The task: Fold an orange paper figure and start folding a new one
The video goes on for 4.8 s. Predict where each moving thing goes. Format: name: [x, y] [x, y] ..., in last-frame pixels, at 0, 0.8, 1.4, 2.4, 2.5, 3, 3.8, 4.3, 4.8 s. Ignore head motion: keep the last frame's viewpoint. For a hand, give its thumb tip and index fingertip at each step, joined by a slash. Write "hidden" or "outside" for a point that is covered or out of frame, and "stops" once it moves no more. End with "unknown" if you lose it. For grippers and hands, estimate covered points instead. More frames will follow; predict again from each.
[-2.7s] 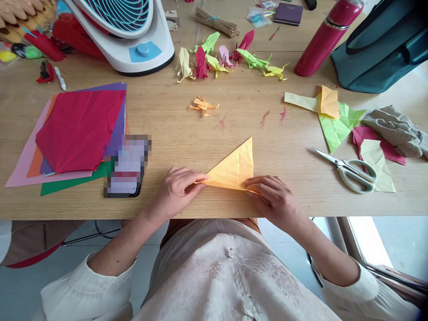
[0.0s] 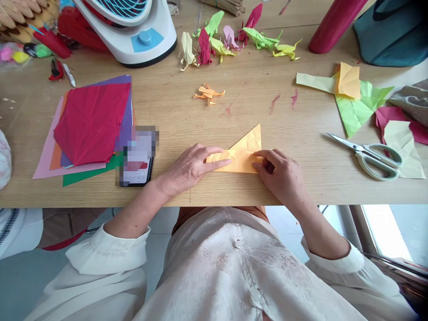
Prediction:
left hand: [206, 164]/[228, 166] [212, 170]/[232, 169] [206, 168]/[231, 169] [208, 170]/[232, 170] [209, 170]/[232, 170] [208, 169]/[233, 170] [254, 222]/[255, 179] [256, 215]/[256, 178] [255, 214]/[256, 178]
right hand: [258, 163]/[254, 159] [259, 163]/[255, 158] [246, 192]/[244, 173] [242, 190]/[249, 169] [243, 190]/[250, 170] [252, 186]/[260, 167] [258, 186]/[260, 167] stops

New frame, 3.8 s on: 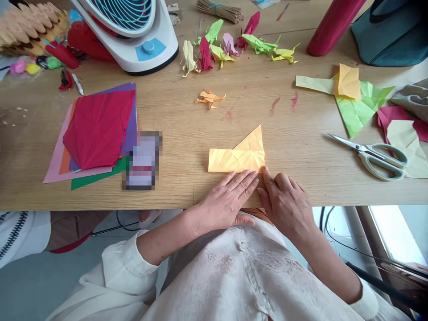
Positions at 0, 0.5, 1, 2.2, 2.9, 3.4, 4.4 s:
orange folded paper sheet: [245, 155] [244, 156] [245, 155] [244, 157] [245, 156] [244, 156] [237, 147]
left hand: [258, 224]/[258, 181] [259, 217]/[259, 180] [259, 215]/[259, 179] [247, 216]/[241, 175] [246, 213]/[241, 175] [237, 199]/[233, 172] [220, 167]/[221, 164]
right hand: [261, 188]/[262, 169] [261, 187]/[264, 170] [262, 189]/[260, 170] [262, 189]/[262, 171] [262, 189]/[262, 171] [269, 176]/[260, 167] [257, 153]/[250, 158]

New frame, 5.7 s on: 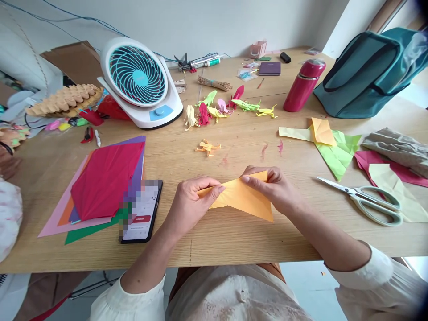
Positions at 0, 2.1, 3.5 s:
orange folded paper sheet: [243, 194] [232, 192] [226, 171]
left hand: [224, 187]/[222, 196] [206, 157]/[207, 165] [220, 175]/[219, 175]
right hand: [240, 179]/[245, 190] [249, 183]/[270, 184] [244, 175]/[244, 170]

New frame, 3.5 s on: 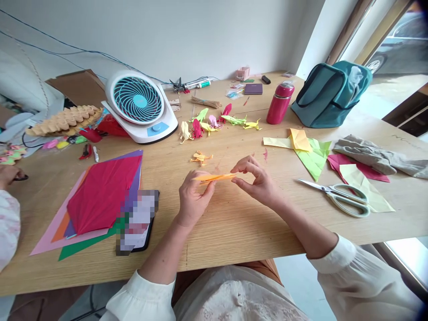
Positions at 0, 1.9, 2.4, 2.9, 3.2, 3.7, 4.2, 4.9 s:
orange folded paper sheet: [218, 177] [225, 212] [225, 212] [225, 212] [223, 212] [231, 220] [235, 222] [235, 223]
white-handled scissors: [337, 194] [337, 194] [337, 190] [343, 197] [332, 263] [310, 299] [308, 292] [308, 290]
right hand: [232, 179]/[232, 175] [262, 236]/[252, 217] [353, 200]/[346, 188] [355, 209]/[359, 206] [331, 281]/[326, 274] [318, 303]/outside [314, 289]/outside [312, 289]/outside

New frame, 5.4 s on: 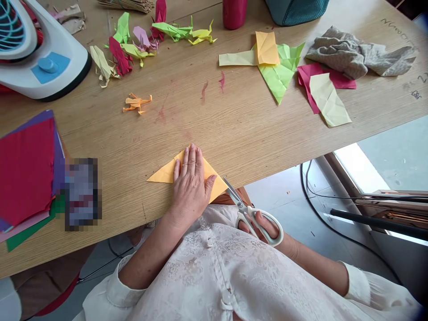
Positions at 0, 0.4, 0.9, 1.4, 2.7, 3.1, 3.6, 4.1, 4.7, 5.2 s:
orange folded paper sheet: [190, 173] [190, 173] [192, 175] [195, 179] [195, 181] [198, 186] [201, 189] [207, 189] [209, 190] [213, 194]
white-handled scissors: [249, 212] [248, 212] [245, 213] [244, 212] [236, 210] [238, 212] [239, 213] [240, 212] [240, 210] [244, 211]
left hand: [215, 174]/[199, 150] [217, 176]/[201, 151] [218, 179]/[203, 153] [222, 182]/[206, 156] [223, 186]/[207, 158] [226, 193]/[210, 163] [228, 198]/[210, 165] [223, 195]/[206, 166] [224, 198]/[207, 168] [231, 204]/[212, 171]
right hand: [256, 211]/[245, 234] [254, 211]/[244, 234] [252, 213]/[243, 235] [251, 209]/[240, 232] [246, 205]/[235, 228] [247, 207]/[236, 231] [247, 209]/[237, 231] [246, 207]/[236, 230] [245, 207]/[235, 229] [248, 210]/[234, 230]

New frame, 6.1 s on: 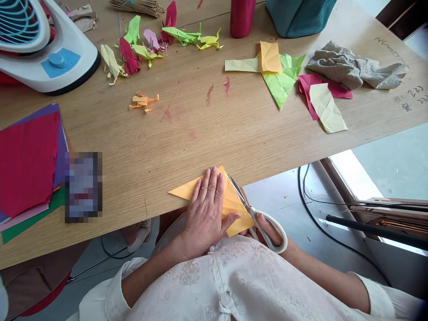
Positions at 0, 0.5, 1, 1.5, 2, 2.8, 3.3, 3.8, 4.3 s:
orange folded paper sheet: [220, 198] [222, 198] [223, 198] [223, 198] [223, 198] [222, 196] [171, 144] [166, 139] [157, 135]
white-handled scissors: [254, 214] [253, 210] [251, 207] [249, 203] [248, 201] [247, 165] [247, 144] [237, 110] [226, 107]
left hand: [240, 212]/[221, 175] [242, 213]/[223, 174] [241, 213]/[224, 175] [241, 214]/[224, 174] [241, 214]/[224, 174] [237, 208]/[221, 172] [183, 146]/[167, 126] [156, 128]/[153, 115] [151, 126]/[152, 117]

